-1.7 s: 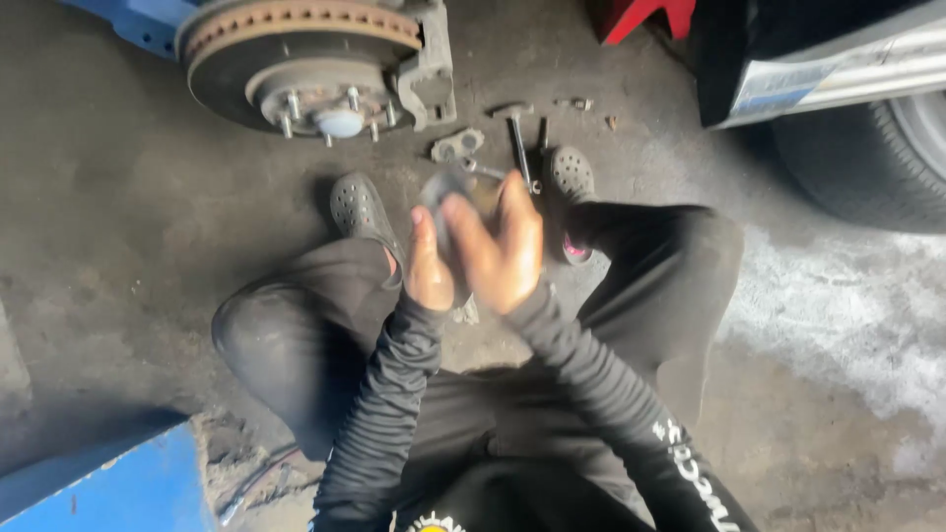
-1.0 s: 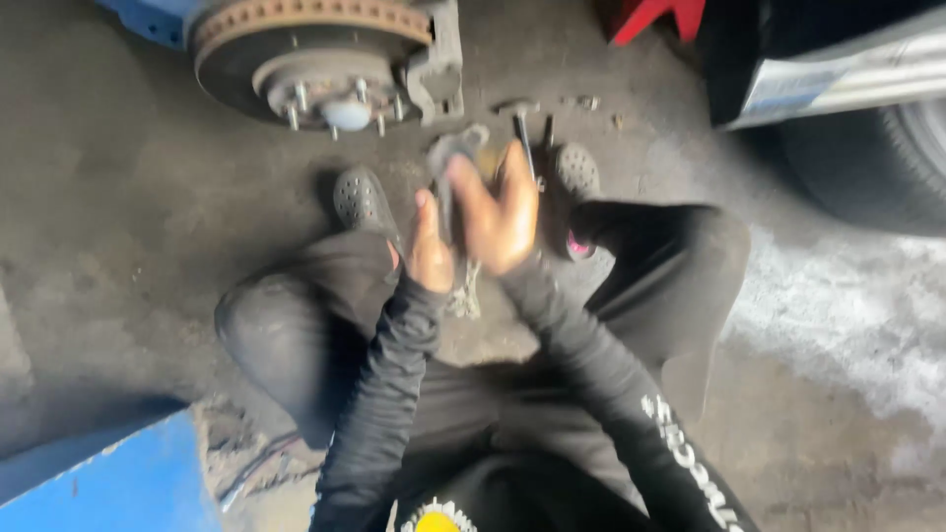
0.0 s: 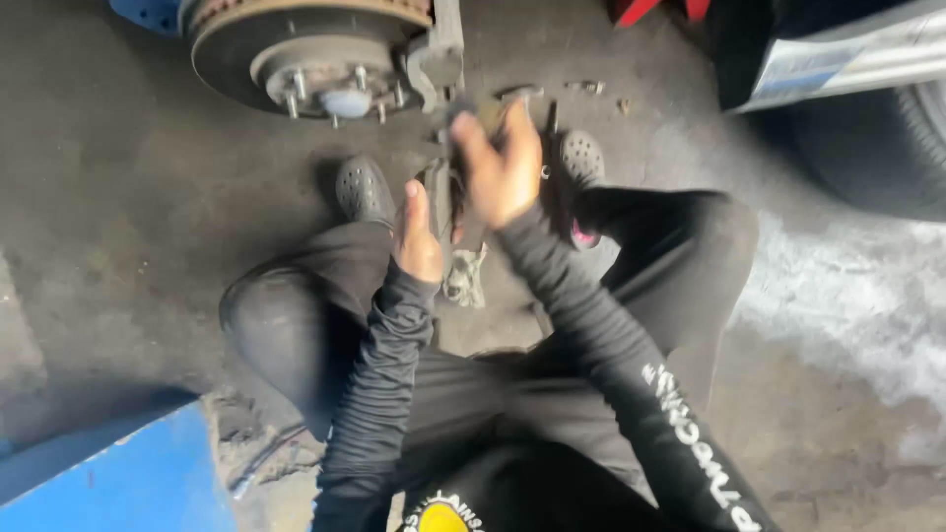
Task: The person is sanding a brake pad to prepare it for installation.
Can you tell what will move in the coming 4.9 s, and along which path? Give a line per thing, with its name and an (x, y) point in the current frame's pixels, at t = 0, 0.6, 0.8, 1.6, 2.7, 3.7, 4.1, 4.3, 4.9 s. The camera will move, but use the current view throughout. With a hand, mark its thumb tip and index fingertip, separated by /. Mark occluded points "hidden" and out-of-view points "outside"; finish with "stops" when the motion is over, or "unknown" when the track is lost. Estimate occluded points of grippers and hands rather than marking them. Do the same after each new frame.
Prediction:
large gray brake pad: (442, 219) (449, 264) (452, 251) (463, 276) (446, 256) (424, 255) (418, 238) (422, 243) (445, 260)
folded gray and yellow sandpaper: (476, 127) (548, 195) (553, 191) (467, 194) (451, 194) (423, 196) (418, 172) (418, 180) (494, 200)
left hand: (404, 209)/(443, 187) (381, 215)/(482, 189) (395, 208)/(466, 204) (424, 262)/(461, 222) (421, 225)/(433, 196) (404, 210)/(420, 184) (397, 200)/(418, 169) (396, 202)/(417, 174) (408, 249)/(416, 209)
right hand: (460, 151)/(469, 129) (553, 192)/(555, 178) (559, 189)/(565, 182) (457, 207)/(482, 204) (445, 176)/(462, 169) (423, 159)/(450, 168) (416, 151)/(439, 145) (419, 142)/(444, 141) (483, 179)/(518, 178)

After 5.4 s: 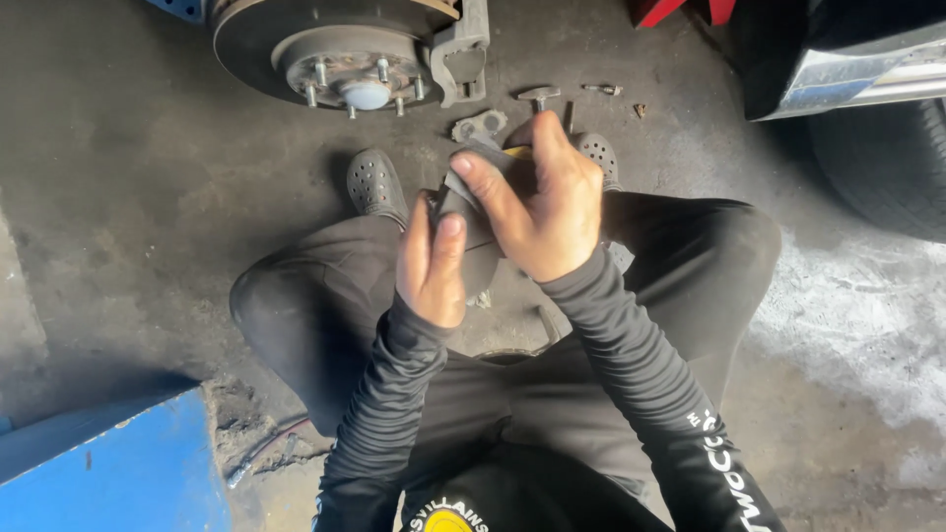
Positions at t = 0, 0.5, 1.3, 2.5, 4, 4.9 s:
large gray brake pad: (475, 248) (468, 251) (439, 230) (448, 226) (437, 230) (438, 235)
folded gray and yellow sandpaper: (480, 174) (471, 175) (487, 171) (453, 147) (461, 189) (465, 190)
left hand: (438, 217)/(446, 190) (433, 217)/(450, 187) (418, 206)/(400, 181) (435, 183)/(412, 166) (386, 187)/(400, 171) (387, 195)/(409, 171)
right hand: (470, 162)/(524, 160) (461, 170)/(516, 160) (465, 158)/(506, 166) (449, 106)/(491, 110) (436, 181)/(460, 155) (439, 186)/(472, 171)

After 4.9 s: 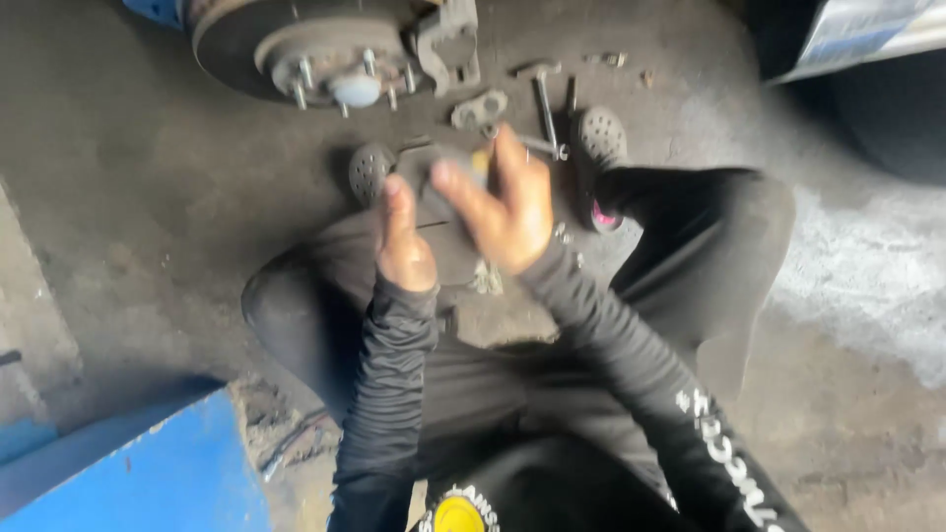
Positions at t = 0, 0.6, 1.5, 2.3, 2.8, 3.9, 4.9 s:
large gray brake pad: (439, 222) (422, 207) (447, 166) (460, 168) (452, 166) (450, 208) (451, 170)
folded gray and yellow sandpaper: (460, 174) (449, 204) (479, 127) (479, 130) (472, 197) (469, 127) (473, 201)
left hand: (382, 185)/(403, 156) (379, 180)/(398, 159) (391, 135)/(410, 113) (405, 136)/(431, 124) (412, 135)/(436, 124) (427, 171)/(430, 146) (422, 155)/(427, 136)
right hand: (433, 172)/(466, 152) (436, 177)/(468, 158) (451, 149)/(469, 108) (454, 139)/(477, 109) (453, 145)/(483, 107) (450, 141)/(480, 135) (462, 163)/(481, 150)

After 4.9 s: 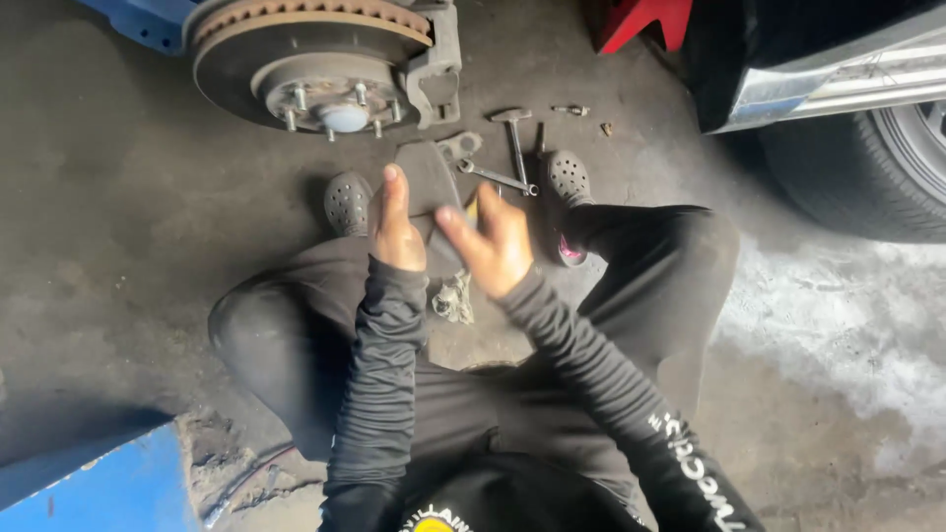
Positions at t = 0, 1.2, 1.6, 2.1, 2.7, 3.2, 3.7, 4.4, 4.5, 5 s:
large gray brake pad: (430, 204) (389, 112) (401, 112) (384, 115) (391, 111) (474, 199) (501, 247) (495, 249) (493, 250) (478, 254)
folded gray and yellow sandpaper: (452, 229) (632, 140) (622, 147) (614, 149) (612, 148) (613, 149) (603, 157) (540, 237) (539, 238) (553, 266)
left hand: (404, 188)/(408, 172) (394, 120)/(363, 102) (401, 120)/(371, 105) (402, 125)/(372, 111) (406, 121)/(378, 113) (441, 183)/(438, 156) (493, 242)/(473, 209) (476, 201)/(475, 201) (479, 205)/(483, 198) (465, 203)/(491, 194)
right hand: (443, 194)/(461, 184) (634, 110)/(638, 136) (623, 117)/(629, 143) (615, 122)/(620, 147) (611, 121)/(609, 139) (609, 125)/(610, 143) (602, 133)/(612, 151) (539, 272)/(537, 192) (537, 269)/(520, 191) (522, 299)/(523, 209)

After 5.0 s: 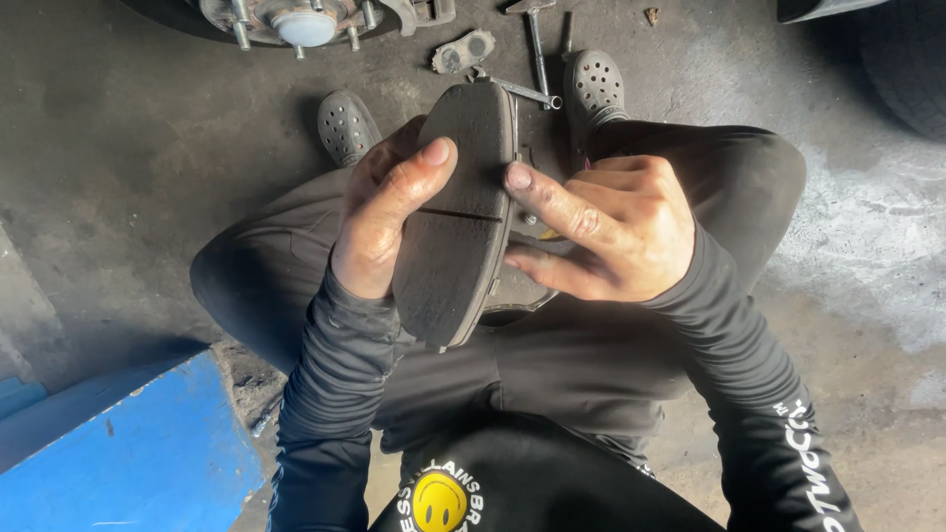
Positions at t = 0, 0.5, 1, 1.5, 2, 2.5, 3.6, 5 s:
large gray brake pad: (455, 214) (469, 189) (490, 215) (464, 201) (458, 225) (475, 235) (455, 232) (409, 171)
folded gray and yellow sandpaper: (550, 231) (598, 239) (558, 160) (506, 256) (517, 190) (522, 145) (516, 167) (461, 172)
left hand: (434, 151)/(472, 134) (441, 149)/(465, 128) (466, 184)/(462, 141) (428, 166)/(419, 121) (434, 177)/(435, 163) (452, 206)/(450, 183) (436, 198)/(446, 184) (397, 156)/(383, 120)
right hand: (514, 264)/(506, 161) (555, 276)/(590, 173) (510, 228)/(571, 168) (495, 226)/(551, 194) (496, 199)/(552, 173) (480, 224)/(532, 186) (469, 232)/(516, 207) (437, 200)/(473, 183)

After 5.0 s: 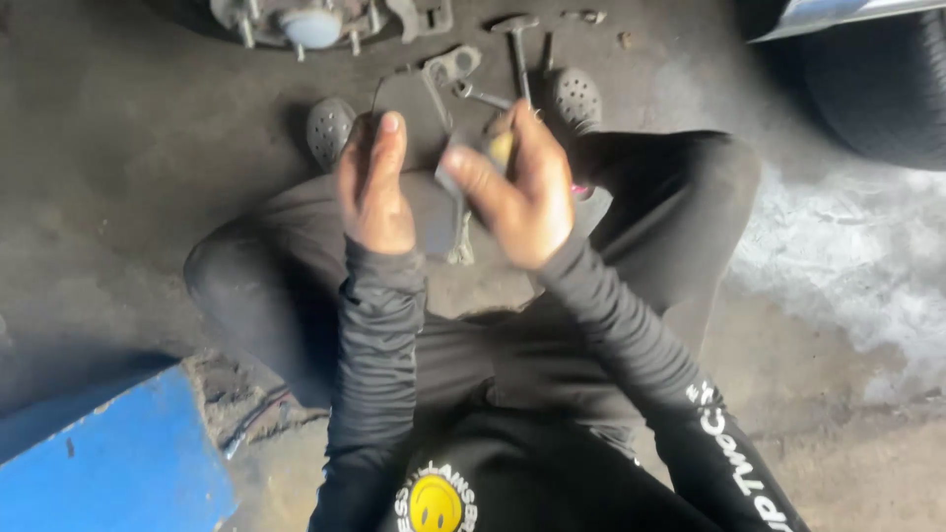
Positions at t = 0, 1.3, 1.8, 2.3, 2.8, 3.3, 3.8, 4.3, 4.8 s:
large gray brake pad: (417, 166) (391, 13) (403, 69) (459, 165) (484, 217) (491, 219) (497, 203) (501, 197) (470, 228)
folded gray and yellow sandpaper: (473, 163) (655, 87) (617, 105) (529, 247) (538, 267) (554, 273) (542, 262) (582, 259) (542, 249)
left hand: (407, 150)/(394, 115) (397, 30)/(359, 10) (402, 64)/(379, 60) (423, 170)/(410, 126) (437, 226)/(444, 172) (486, 259)/(462, 165) (484, 217)/(467, 172) (369, 221)/(377, 178) (490, 251)/(493, 218)
right hand: (450, 188)/(484, 174) (635, 59)/(658, 75) (614, 84)/(627, 90) (512, 225)/(501, 189) (533, 249)/(539, 200) (542, 248)/(561, 198) (542, 254)/(566, 204) (576, 221)/(563, 194) (519, 234)/(518, 220)

